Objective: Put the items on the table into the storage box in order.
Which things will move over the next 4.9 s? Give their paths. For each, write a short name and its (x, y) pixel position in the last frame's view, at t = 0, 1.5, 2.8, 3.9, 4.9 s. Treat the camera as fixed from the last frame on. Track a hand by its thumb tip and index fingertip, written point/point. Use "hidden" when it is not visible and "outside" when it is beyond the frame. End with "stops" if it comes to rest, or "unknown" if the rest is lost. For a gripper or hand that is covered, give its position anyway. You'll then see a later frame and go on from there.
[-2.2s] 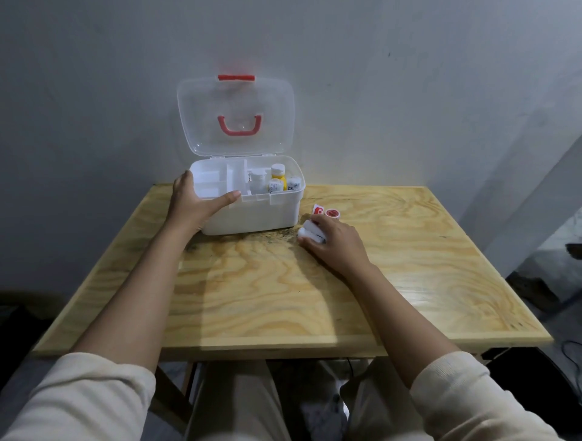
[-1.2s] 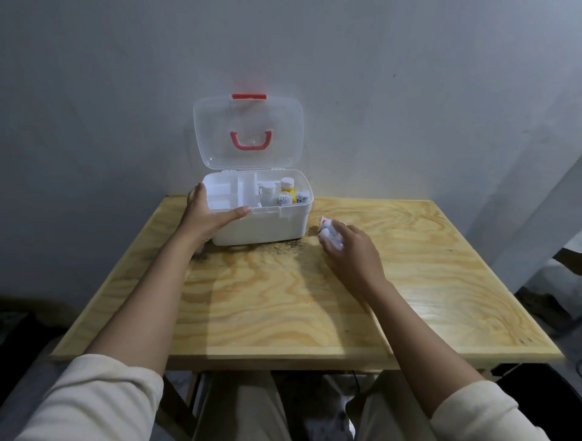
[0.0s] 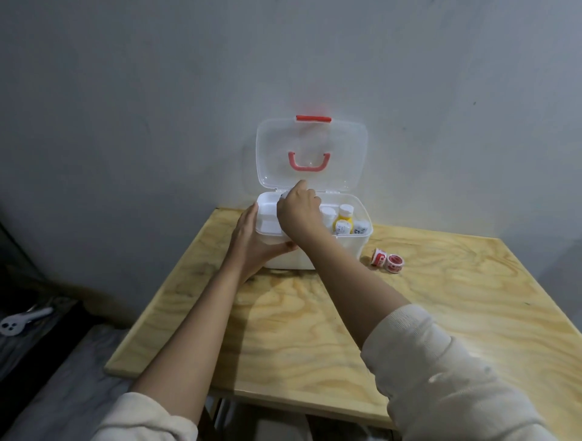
white gauze roll: (296, 202) hidden (300, 220) stops
red and white tape roll: (378, 258) (378, 258) (378, 258) (351, 164) (269, 206)
red and white tape roll: (394, 264) (394, 264) hidden (360, 170) (302, 194)
left hand: (300, 242)/(271, 203) (295, 241)/(276, 207) (292, 229)/(281, 211) (297, 231)/(272, 203) (292, 230)/(267, 202)
right hand: (296, 199)/(294, 196) (280, 221)/(275, 214) (366, 262)/(374, 241) (334, 168)/(337, 161) (270, 206)/(270, 191)

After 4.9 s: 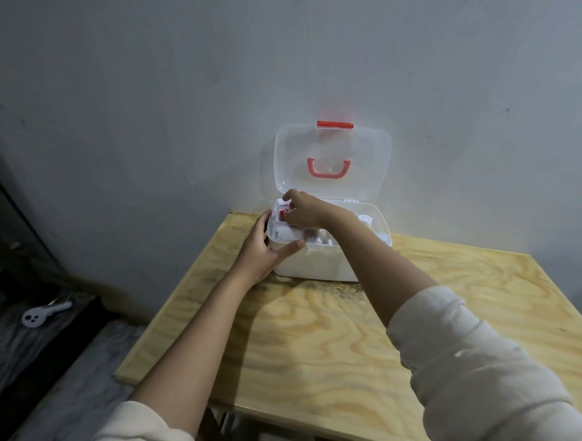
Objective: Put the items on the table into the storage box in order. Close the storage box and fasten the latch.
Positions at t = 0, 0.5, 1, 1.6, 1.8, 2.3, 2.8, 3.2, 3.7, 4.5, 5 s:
translucent first aid box with hinged lid and red latch: (328, 235) (328, 235) (328, 235) (328, 235) (328, 235) (328, 235) (328, 235) (328, 235) (328, 235) (328, 235) (328, 223)
red and white tape roll: (284, 214) (282, 213) (280, 215) (283, 214) (284, 208) (284, 204) (285, 204) (285, 203) (288, 205) (303, 202) (303, 202)
red and white tape roll: (320, 204) (294, 212) (295, 214) hidden hidden hidden (313, 210) stops
left hand: (307, 241)/(281, 209) (307, 240)/(279, 209) (308, 240)/(280, 209) (307, 240)/(282, 209) (307, 239)/(282, 209) (310, 237)/(278, 205) (298, 218)/(284, 203) (301, 223)/(279, 200) (301, 221)/(285, 202) (300, 216)/(286, 205) (276, 125)/(279, 134)
right hand: (285, 214)/(285, 198) (291, 213)/(289, 202) (288, 211)/(283, 203) (280, 213)/(277, 201) (282, 210)/(286, 200) (282, 209)/(290, 197) (329, 160)/(333, 154) (289, 213)/(296, 206) (288, 206)/(296, 196) (316, 173)/(316, 170) (391, 134)/(389, 130)

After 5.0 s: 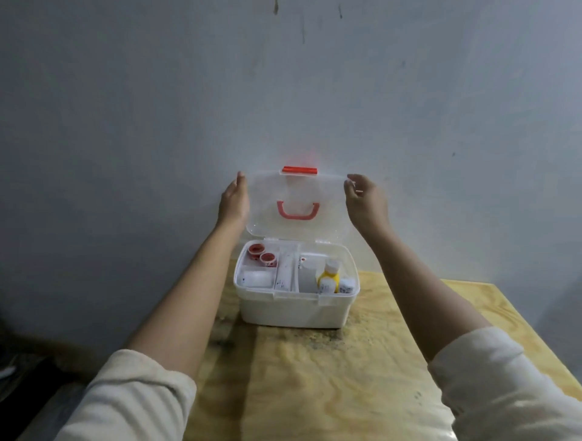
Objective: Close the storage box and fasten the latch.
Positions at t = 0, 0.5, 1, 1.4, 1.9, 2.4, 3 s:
translucent first aid box with hinged lid and red latch: (296, 268) (299, 274) (304, 277) (304, 277) (304, 277) (306, 274) (313, 267)
left hand: (239, 173)/(244, 180) (241, 225)/(251, 232) (256, 264)/(249, 258) (258, 258)/(251, 243) (257, 257)/(249, 241) (262, 256)/(255, 240) (273, 250)/(265, 234)
right hand: (351, 179)/(349, 174) (351, 253)/(355, 234) (357, 283)/(357, 263) (333, 275)/(324, 265) (307, 292)/(322, 251) (318, 288)/(342, 248) (327, 281)/(349, 243)

